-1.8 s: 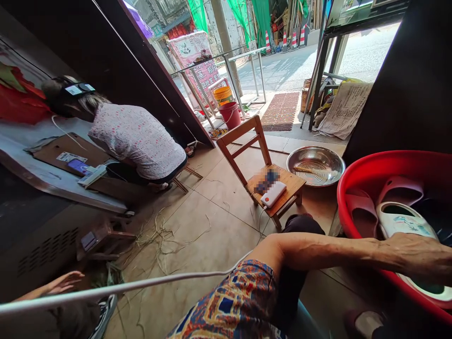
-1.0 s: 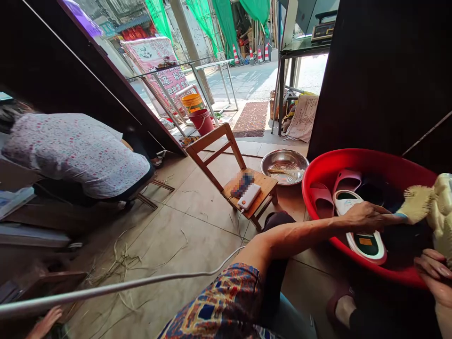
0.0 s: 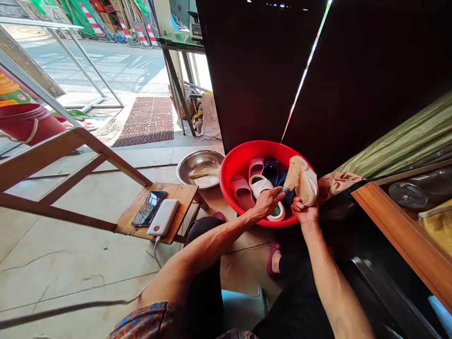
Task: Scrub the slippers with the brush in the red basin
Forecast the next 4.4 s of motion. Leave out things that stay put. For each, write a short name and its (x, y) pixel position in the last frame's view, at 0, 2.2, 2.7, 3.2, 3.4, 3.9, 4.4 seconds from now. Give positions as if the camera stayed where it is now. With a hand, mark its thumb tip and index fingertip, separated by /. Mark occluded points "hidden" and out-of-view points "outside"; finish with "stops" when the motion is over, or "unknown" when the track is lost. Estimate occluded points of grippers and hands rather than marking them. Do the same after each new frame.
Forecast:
wooden scrub brush: (290, 178) hidden hidden (293, 199) (279, 184) (277, 181) (275, 177)
white slipper with green insole: (306, 183) hidden hidden (291, 190) (301, 194) (297, 188) (298, 190)

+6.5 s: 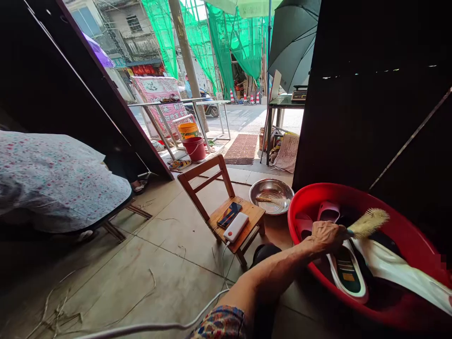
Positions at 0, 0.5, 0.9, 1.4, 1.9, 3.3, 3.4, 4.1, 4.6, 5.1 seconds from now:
wooden scrub brush: (363, 225) (381, 226) (355, 212) (351, 222) (356, 230) (345, 234) (353, 235) (362, 236) (352, 239) (345, 229)
white slipper with green insole: hidden (406, 271) (395, 266) (419, 276) (423, 275) (367, 274) (378, 280) (372, 278) (374, 280) (381, 278)
left hand: (350, 238)/(346, 236) (353, 239)/(352, 235) (339, 223)/(335, 223) (339, 232)/(336, 232) (339, 237)/(334, 237) (331, 237)/(327, 234) (335, 237)/(328, 235) (346, 238)/(341, 236) (335, 236)/(330, 235) (333, 231)/(325, 228)

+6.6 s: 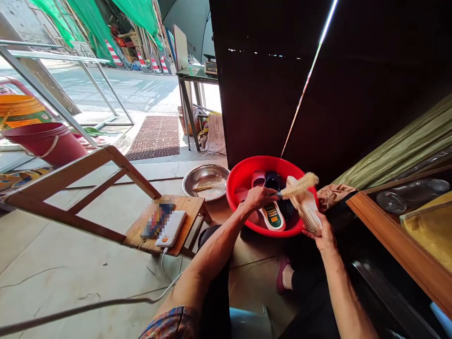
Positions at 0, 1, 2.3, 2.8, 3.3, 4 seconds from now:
wooden scrub brush: (297, 187) (274, 185) (264, 158) (259, 156) (260, 157) (290, 204)
white slipper with green insole: (304, 205) (285, 212) (284, 180) stops
white slipper with green insole: (272, 214) (272, 214) (272, 214) (272, 214) (263, 207) (292, 204)
left hand: (277, 196)/(277, 195) (262, 192)/(259, 190) (254, 172)/(254, 173) (249, 172)/(249, 172) (253, 173)/(253, 174) (268, 205)/(271, 204)
right hand: (314, 211)/(308, 214) (293, 224)/(295, 208) (288, 188)/(294, 184) (269, 216)/(279, 210) (269, 222)/(278, 207) (303, 221)/(303, 203)

